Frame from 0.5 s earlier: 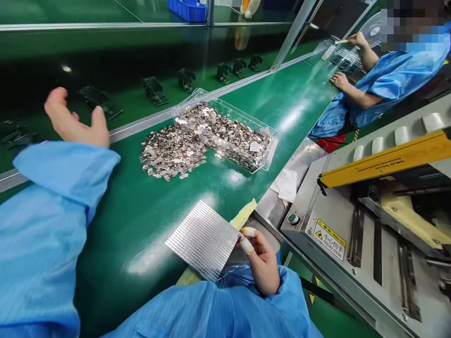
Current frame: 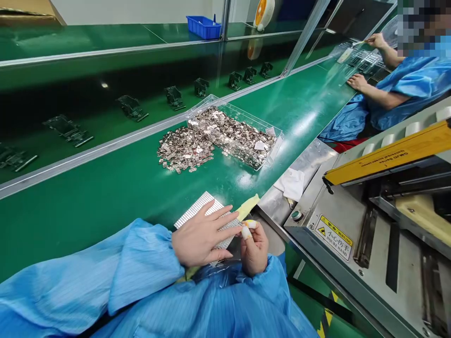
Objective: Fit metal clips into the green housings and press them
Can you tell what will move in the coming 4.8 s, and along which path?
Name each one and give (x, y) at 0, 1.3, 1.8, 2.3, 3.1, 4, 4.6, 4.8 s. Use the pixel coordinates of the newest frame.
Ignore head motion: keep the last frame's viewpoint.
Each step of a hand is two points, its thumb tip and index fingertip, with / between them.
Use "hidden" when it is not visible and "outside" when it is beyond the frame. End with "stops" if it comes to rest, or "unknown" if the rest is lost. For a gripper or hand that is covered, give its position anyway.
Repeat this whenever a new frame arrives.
green plastic housing: (68, 130) (68, 130) (68, 130) (68, 130) (81, 128) (200, 229) (200, 231) (202, 233)
left hand: (232, 257)/(244, 230) (229, 237)/(226, 237) (244, 267)/(239, 265) (96, 142)/(48, 125) (111, 138)/(80, 129) (210, 244)/(194, 214) (206, 244)/(196, 217) (205, 246)/(200, 220)
right hand: (244, 228)/(242, 226) (235, 251)/(230, 246) (245, 282)/(240, 281) (241, 213)/(241, 218) (206, 159)/(203, 153) (215, 244)/(219, 245) (218, 239)/(216, 238) (214, 242)/(210, 238)

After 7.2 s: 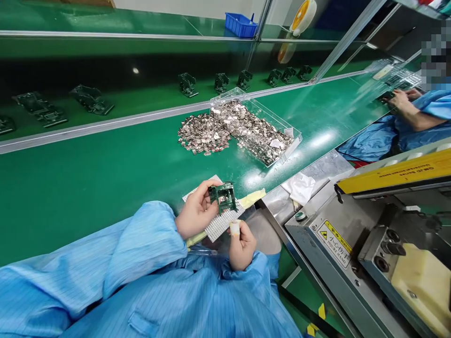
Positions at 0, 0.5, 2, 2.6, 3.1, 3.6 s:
green plastic housing: (223, 197) (224, 199) (222, 202) (227, 207) (229, 214) (332, 304)
left hand: (226, 204)/(222, 187) (225, 202)/(223, 187) (225, 204)/(221, 191) (223, 209)/(226, 196) (226, 214)/(229, 200) (316, 299)/(347, 280)
right hand: (234, 225)/(229, 233) (236, 231)/(231, 235) (241, 219)/(237, 218) (232, 213)/(229, 211) (231, 216)/(236, 204) outside/(361, 277)

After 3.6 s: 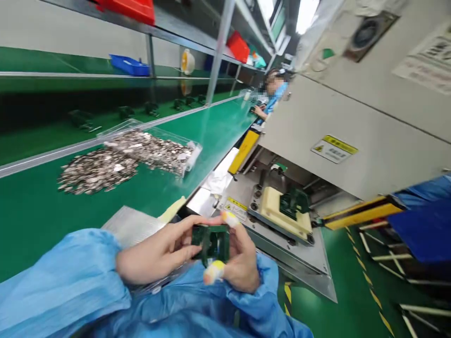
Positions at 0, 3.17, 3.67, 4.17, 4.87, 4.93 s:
green plastic housing: (294, 203) (69, 128) (80, 124) stops
left hand: (203, 249)/(218, 224) (59, 118)/(40, 116) outside outside outside outside
right hand: (207, 285)/(224, 217) (208, 176)/(207, 177) (211, 170)/(209, 163) unknown

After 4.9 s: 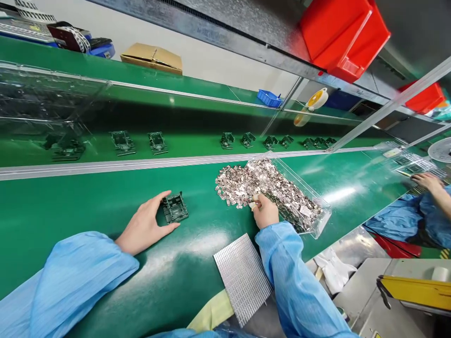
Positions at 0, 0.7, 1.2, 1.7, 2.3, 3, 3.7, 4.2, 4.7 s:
green plastic housing: (174, 207) (254, 247) (259, 273) (255, 278) (255, 288) (267, 261) (266, 267) (272, 279) (274, 285)
left hand: (177, 219)/(170, 192) (263, 275)/(254, 238) (265, 293)/(267, 261) (257, 281)/(261, 265) (258, 296)/(261, 274) (283, 282)/(269, 254) (276, 279)/(268, 254) (275, 285)/(275, 267) (276, 291)/(276, 271)
right hand: (255, 208)/(254, 203) (280, 274)/(290, 270) (268, 290)/(279, 281) (258, 286)/(271, 277) (263, 293)/(276, 287) (275, 323)/(273, 315) (288, 315)/(287, 311) (274, 289)/(273, 288) (273, 288)/(279, 273)

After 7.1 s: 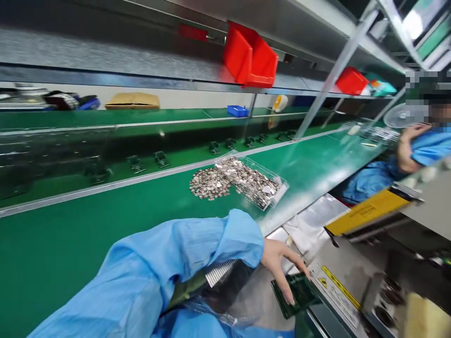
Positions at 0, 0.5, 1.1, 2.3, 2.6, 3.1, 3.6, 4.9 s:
green plastic housing: (161, 159) (161, 159) (161, 159) (158, 212) (163, 209) (222, 223) (221, 226) (225, 245)
small metal clip: hidden hidden hidden (220, 207) (221, 217) (234, 243) hidden hidden

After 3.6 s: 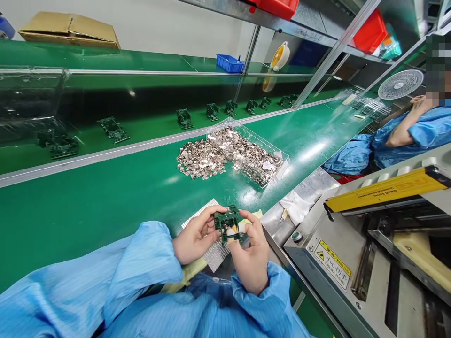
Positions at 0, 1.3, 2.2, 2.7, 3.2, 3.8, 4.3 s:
silver gridded sheet: (209, 237) (209, 237) (213, 237) (213, 257) (180, 236) (194, 243) (205, 236)
green plastic housing: (228, 223) (229, 242) (219, 200) (216, 202) (161, 193) (196, 218) (203, 211)
left hand: (224, 231)/(228, 213) (226, 246)/(229, 229) (222, 209)/(220, 194) (222, 214)/(214, 199) (174, 206)/(167, 199) (201, 225)/(192, 207) (213, 222)/(201, 208)
right hand: (234, 237)/(230, 232) (231, 245)/(242, 244) (230, 245)/(226, 252) (219, 272)/(221, 266) (205, 252)/(190, 247) (237, 264)/(228, 244) (227, 259)/(216, 263)

